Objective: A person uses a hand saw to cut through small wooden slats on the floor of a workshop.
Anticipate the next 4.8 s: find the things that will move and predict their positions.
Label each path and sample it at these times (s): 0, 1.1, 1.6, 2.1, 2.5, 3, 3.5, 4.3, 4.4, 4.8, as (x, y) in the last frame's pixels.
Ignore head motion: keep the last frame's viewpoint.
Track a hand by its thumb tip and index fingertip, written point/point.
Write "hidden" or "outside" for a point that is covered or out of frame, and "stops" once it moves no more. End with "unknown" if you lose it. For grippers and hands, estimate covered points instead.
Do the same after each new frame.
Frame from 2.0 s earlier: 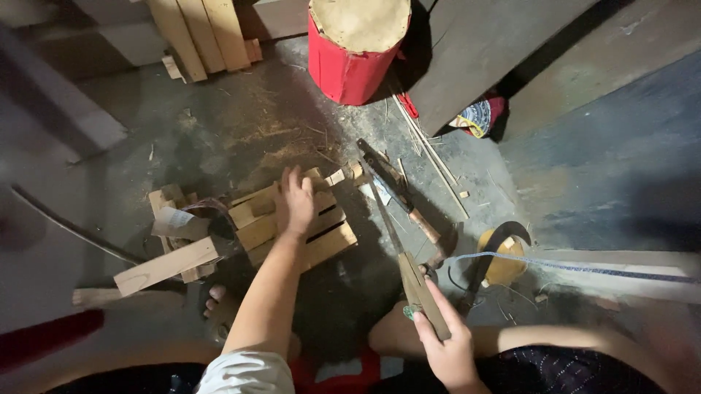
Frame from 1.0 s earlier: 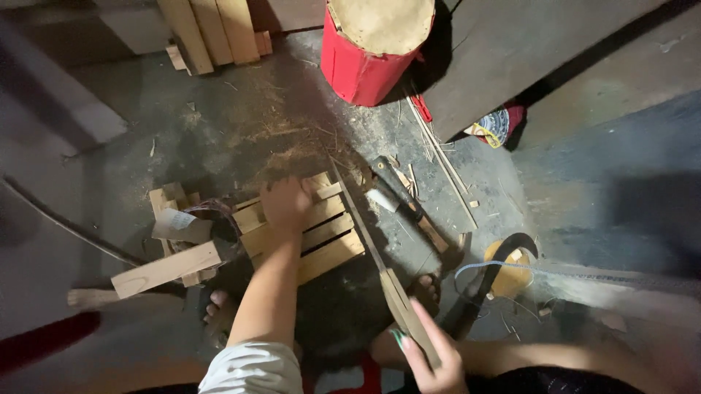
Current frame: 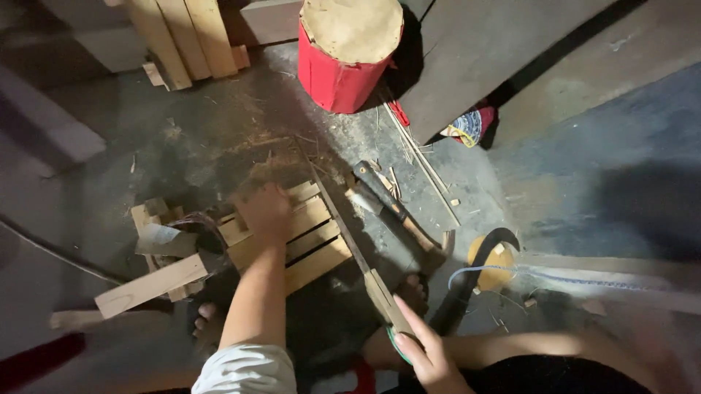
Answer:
hand saw with wooden handle: (360, 260) (367, 261) (369, 266) (364, 267) (365, 266) (360, 264) (342, 226) (360, 267) (349, 239) (360, 258)
left hand: (276, 198)/(280, 208) (320, 265)/(325, 243) (303, 199)/(295, 193) (307, 174)/(301, 193) (302, 178)/(296, 193) (300, 185)/(295, 196) (299, 186)/(293, 195) stops
right hand: (400, 333)/(395, 298) (406, 328)/(405, 294) (401, 335)/(400, 299) (389, 342)/(396, 296) (386, 324)/(392, 293) (380, 317)/(381, 292) (363, 282)/(365, 266) (380, 314)/(379, 295) (369, 285)/(371, 270) (380, 302)/(381, 285)

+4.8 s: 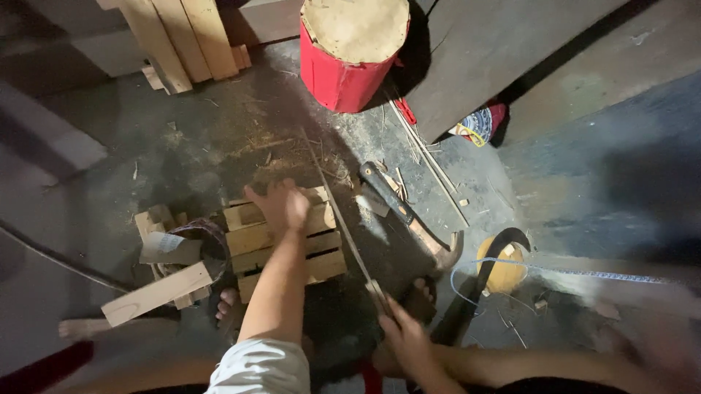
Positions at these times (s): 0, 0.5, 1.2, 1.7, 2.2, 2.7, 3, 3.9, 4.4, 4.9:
hand saw with wooden handle: (360, 264) (367, 268) (369, 271) (361, 270) (370, 278) (373, 285) (350, 240) (345, 233) (368, 283) (347, 241)
left hand: (299, 195)/(297, 201) (304, 190)/(294, 198) (340, 221)/(315, 186) (306, 191)/(293, 187) (290, 183)/(276, 180) (296, 184)/(289, 195) (292, 187)/(287, 192) (291, 192)/(281, 187) (286, 194)/(285, 191) (281, 191)/(283, 193)
right hand: (381, 310)/(383, 291) (389, 318)/(392, 297) (390, 322)/(391, 298) (382, 319)/(385, 295) (392, 335)/(396, 307) (394, 342)/(399, 315) (368, 290)/(375, 269) (363, 284)/(370, 258) (386, 338)/(391, 310) (366, 293)/(373, 270)

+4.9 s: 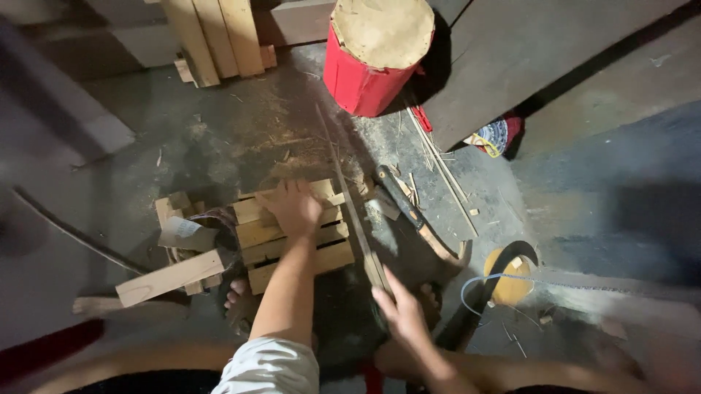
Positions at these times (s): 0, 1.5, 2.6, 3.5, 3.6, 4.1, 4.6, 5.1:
hand saw with wooden handle: (363, 241) (371, 265) (357, 222) (360, 232) (372, 265) (353, 219) (374, 262) (379, 288)
right hand: (379, 293)/(386, 272) (388, 317)/(393, 293) (371, 272)/(376, 255) (375, 282)/(382, 264) (390, 315)/(392, 295) (366, 263)/(374, 248) (389, 307)/(391, 286) (395, 337)/(394, 316)

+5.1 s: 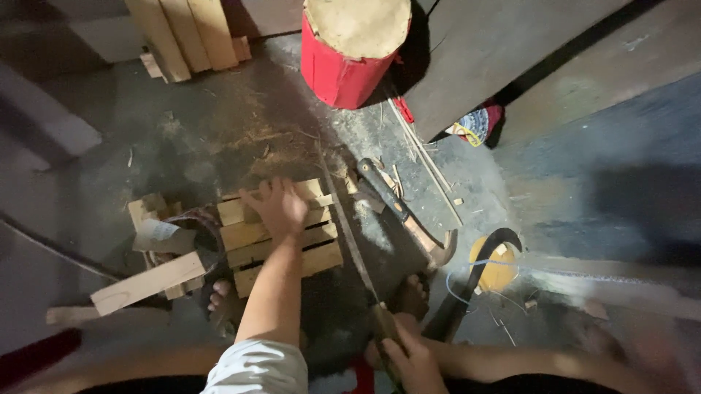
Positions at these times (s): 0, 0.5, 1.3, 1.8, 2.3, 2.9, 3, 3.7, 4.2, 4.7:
hand saw with wooden handle: (367, 282) (352, 235) (355, 230) (361, 234) (374, 259) (368, 264) (365, 265) (372, 247) (406, 270) (406, 270)
thin wooden slat: (300, 206) (304, 208) (310, 211) (309, 205) (307, 193) (302, 196) (299, 197) (341, 202) (364, 222) (364, 218)
left hand: (289, 194)/(288, 189) (289, 190)/(288, 190) (327, 206)/(304, 199) (312, 213)/(300, 211) (293, 192)/(294, 188) (311, 202)/(292, 203) (309, 207)/(291, 202) (344, 196)/(346, 204) (399, 225)/(392, 224) (400, 223)/(395, 215)
right hand: (385, 331)/(383, 309) (365, 282)/(371, 264) (361, 281)/(370, 254) (372, 292)/(383, 264) (384, 313)/(394, 283) (380, 319)/(389, 289) (378, 320)/(386, 289) (388, 298)/(391, 267) (417, 255)/(432, 219) (422, 218)/(424, 205)

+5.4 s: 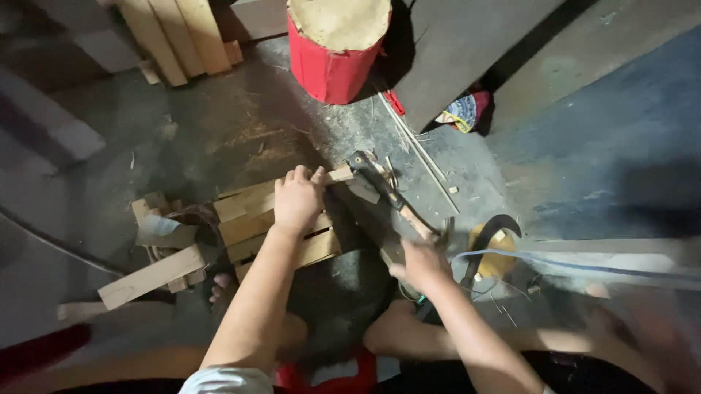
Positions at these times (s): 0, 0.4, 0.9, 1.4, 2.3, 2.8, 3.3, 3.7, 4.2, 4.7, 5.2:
hand saw with wooden handle: (383, 239) (379, 234) (370, 229) (362, 248) (338, 212) (336, 204) (348, 222) (346, 215) (357, 234) (366, 232) (366, 238)
thin wooden slat: (313, 182) (296, 187) (290, 191) (287, 193) (284, 191) (287, 193) (292, 195) (292, 193) (302, 196) stops
left hand: (324, 191)/(325, 177) (305, 187)/(303, 178) (273, 176)/(261, 167) (280, 181)/(269, 181) (274, 181)/(268, 190) (279, 185)/(271, 190) (289, 184)/(281, 191) (289, 184)/(281, 190) (324, 210)/(301, 186) (310, 203)/(297, 184) (297, 202)/(290, 194)
right hand: (390, 265)/(402, 233) (398, 284)/(400, 250) (393, 274)/(400, 248) (385, 302)/(391, 274) (358, 266)/(363, 235) (354, 255)/(358, 224) (363, 268)/(368, 239) (359, 258)/(363, 230) (373, 278)/(376, 250) (379, 279)/(384, 251) (379, 285)/(387, 258)

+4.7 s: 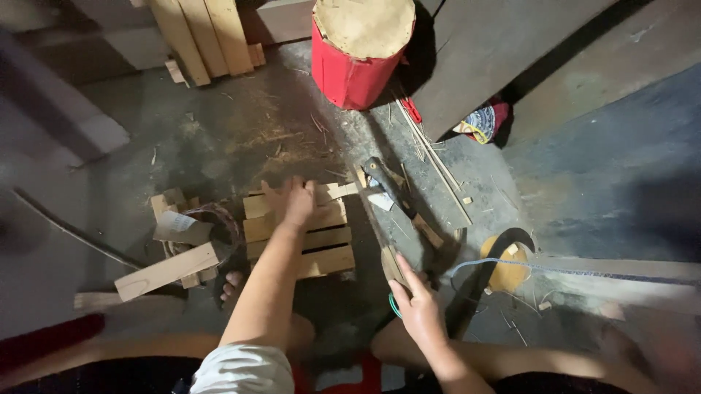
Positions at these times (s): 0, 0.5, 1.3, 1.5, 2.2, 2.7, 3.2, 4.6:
hand saw with wooden handle: (381, 238) (380, 243) (365, 232) (376, 227) (368, 250) (356, 228) (344, 203) (366, 253)
thin wooden slat: (319, 195) (316, 193) (302, 189) (315, 194) (307, 198) stops
left hand: (325, 206)/(313, 186) (313, 204)/(306, 195) (297, 197)/(293, 202) (307, 203)/(302, 197) (303, 189)/(286, 177) (298, 185)/(287, 182) (295, 183)/(286, 184) (299, 187)/(290, 185)
right hand: (392, 285)/(397, 258) (390, 291)/(400, 265) (379, 274)/(387, 250) (388, 278)/(397, 251) (384, 300)/(390, 270) (370, 279)/(377, 249) (355, 250)/(363, 220) (381, 302)/(386, 275)

